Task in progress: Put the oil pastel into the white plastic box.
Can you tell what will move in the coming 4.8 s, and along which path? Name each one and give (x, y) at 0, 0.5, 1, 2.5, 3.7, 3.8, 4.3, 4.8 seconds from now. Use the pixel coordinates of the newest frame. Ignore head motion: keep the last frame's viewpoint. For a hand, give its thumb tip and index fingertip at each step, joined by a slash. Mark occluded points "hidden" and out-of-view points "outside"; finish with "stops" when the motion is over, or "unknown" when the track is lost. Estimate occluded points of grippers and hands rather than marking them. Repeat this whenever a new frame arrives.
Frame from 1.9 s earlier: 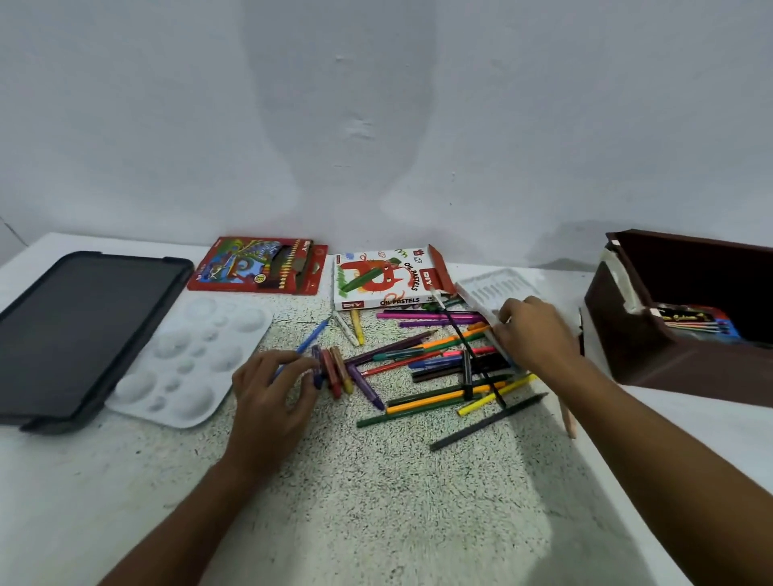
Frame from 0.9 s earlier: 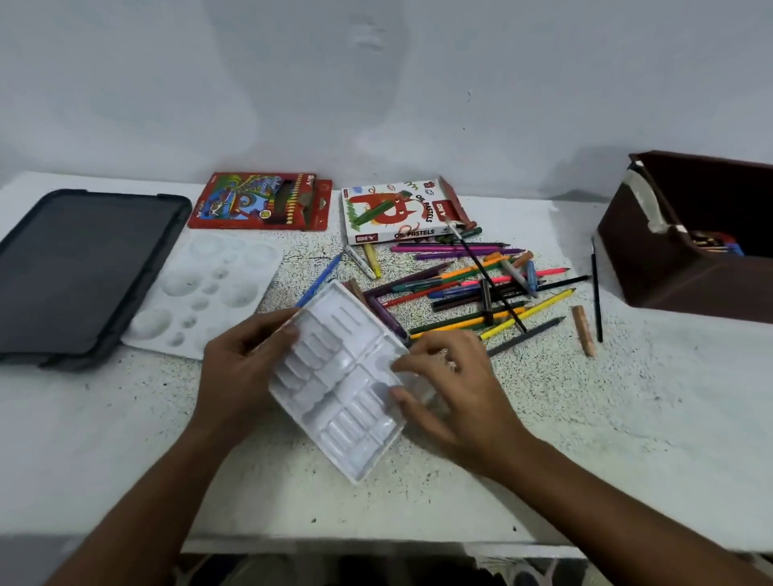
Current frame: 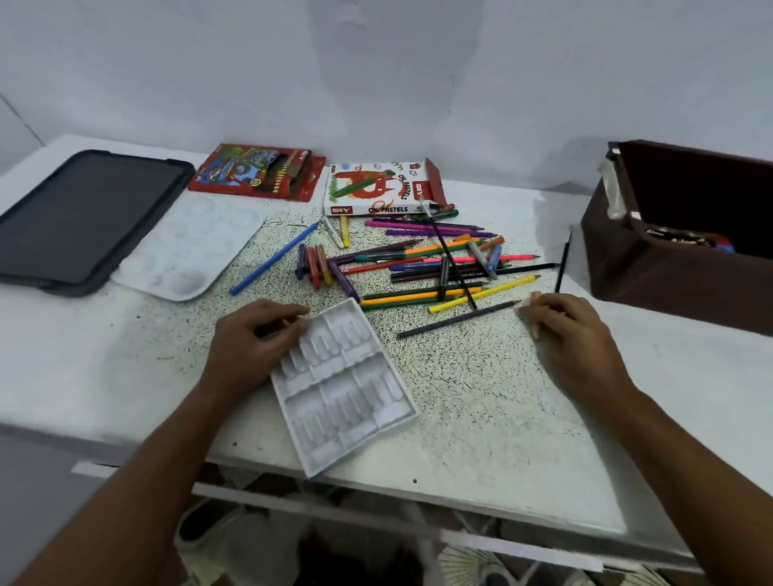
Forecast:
white plastic pastel tray: (341, 385) (331, 389) (324, 385) (289, 380) (313, 353) stops
peach oil pastel: (534, 317) (518, 312) (335, 353) (280, 361) stops
purple oil pastel: (343, 280) (343, 280) (343, 280) (335, 282) (331, 342) (335, 351) (327, 353) (321, 354)
left hand: (308, 325)/(307, 310) (290, 329)/(296, 316) (279, 328)/(284, 317) (241, 327)/(245, 312) (258, 304)/(260, 290) (260, 306)/(258, 288) (258, 304)/(253, 296) (257, 306)/(256, 296)
right hand: (532, 323)/(524, 326) (519, 318)/(525, 304) (358, 366)/(358, 345) (342, 310)/(349, 288) (364, 343)/(341, 330) (374, 364)/(346, 346) (361, 352)/(344, 342) (350, 359)/(342, 345)

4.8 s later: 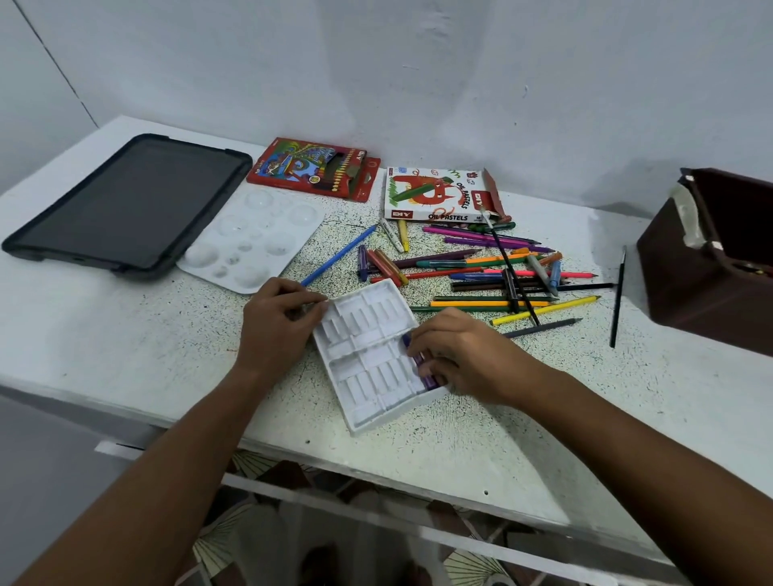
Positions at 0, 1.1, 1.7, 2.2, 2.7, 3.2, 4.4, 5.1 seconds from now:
purple oil pastel: (422, 364) (410, 379) stops
ochre oil pastel: (393, 267) (393, 256) (411, 375) (404, 371) stops
red oil pastel: (383, 267) (383, 267) (383, 267) (383, 267) (383, 267) (374, 262) (391, 382) (385, 385)
right hand: (420, 366)/(410, 351) (410, 253)/(399, 252) (425, 376)/(401, 365) (421, 377)/(403, 371) (408, 365)/(395, 361) (378, 266)/(388, 261) (417, 385)/(386, 373) (394, 402)/(387, 382)

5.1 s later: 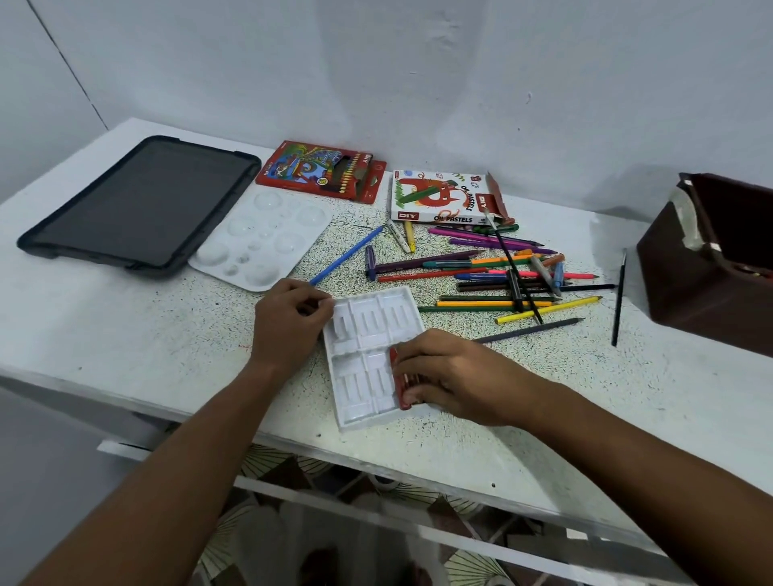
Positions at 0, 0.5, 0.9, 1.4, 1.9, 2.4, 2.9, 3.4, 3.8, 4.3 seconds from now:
gray oil pastel: (545, 275) (545, 275) (545, 275) (542, 272) (540, 270) (392, 377) (388, 379) stops
right hand: (404, 396)/(396, 377) (403, 397)/(393, 358) (398, 401)/(394, 382) (537, 260)/(541, 257) (534, 264)/(548, 276) (408, 384)/(388, 377) (412, 389)/(388, 380) (421, 391)/(395, 390) (487, 288)/(480, 270) (559, 276)/(577, 284)

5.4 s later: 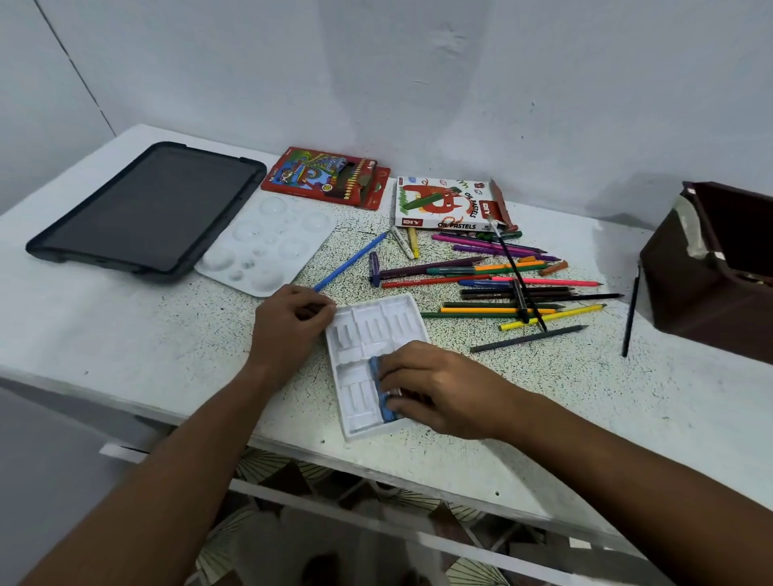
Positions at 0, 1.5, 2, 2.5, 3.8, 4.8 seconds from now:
black oil pastel: (521, 301) (391, 367) (373, 388) (369, 395) stops
right hand: (389, 399)/(382, 386) (406, 370)/(389, 357) (397, 401)/(372, 398) (382, 400)/(373, 397) (527, 313)/(515, 300) (458, 275)/(456, 260)

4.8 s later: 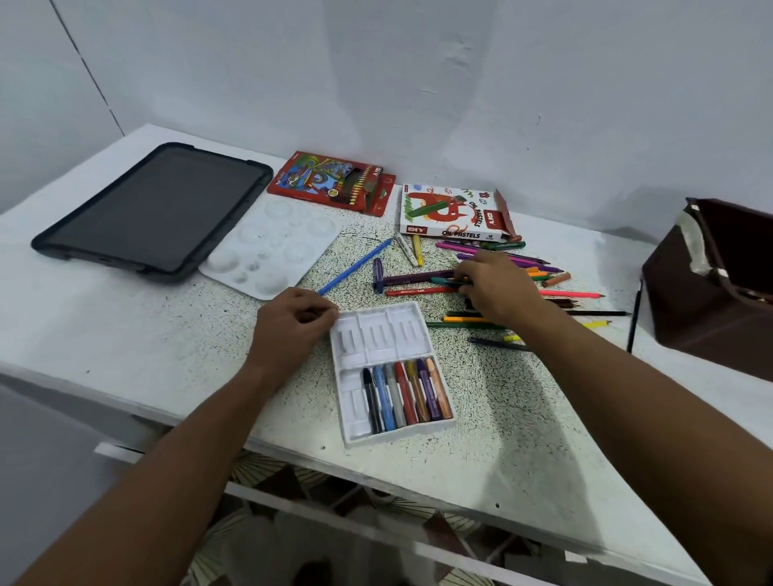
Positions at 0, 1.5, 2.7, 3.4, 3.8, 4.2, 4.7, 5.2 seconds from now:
dark green oil pastel: (451, 280) (359, 401) stops
dark blue-violet oil pastel: (378, 275) (378, 275) (379, 282) (357, 390) (350, 404) stops
right hand: (461, 284)/(460, 269) (354, 417)/(349, 377) (383, 277)/(366, 270) (343, 382)/(351, 351) (333, 399)/(344, 360) (345, 413)/(342, 381) (422, 277)/(420, 271) (402, 248)/(414, 247)

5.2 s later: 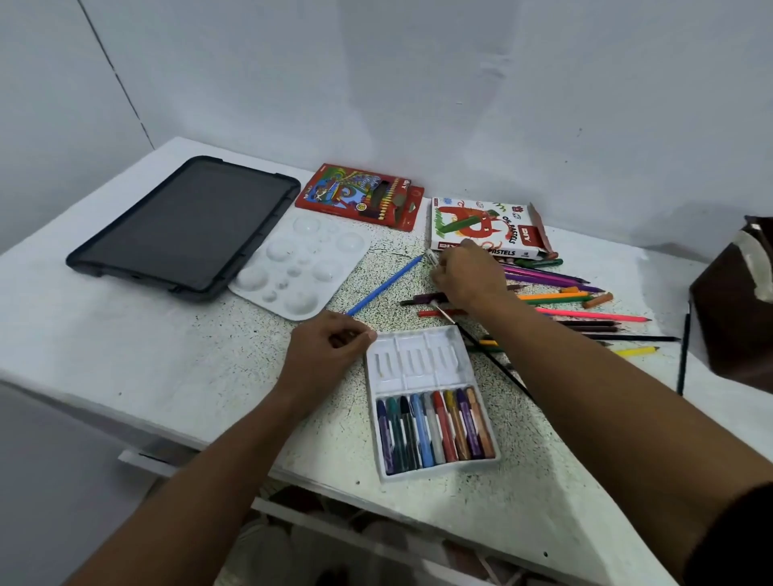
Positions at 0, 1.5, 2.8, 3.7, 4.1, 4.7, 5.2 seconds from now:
white oil pastel: (435, 261) (465, 364) (466, 360) (466, 360) (466, 360) (466, 360) hidden
yellow oil pastel: (451, 267) (451, 267) (447, 261) (457, 368) (458, 366) (454, 360) (452, 358)
right hand: (434, 266)/(445, 264) (461, 351)/(449, 328) (452, 277)/(456, 268) (471, 358)/(445, 354) (458, 359)/(441, 337) (457, 382)/(443, 338) (453, 371)/(447, 356)

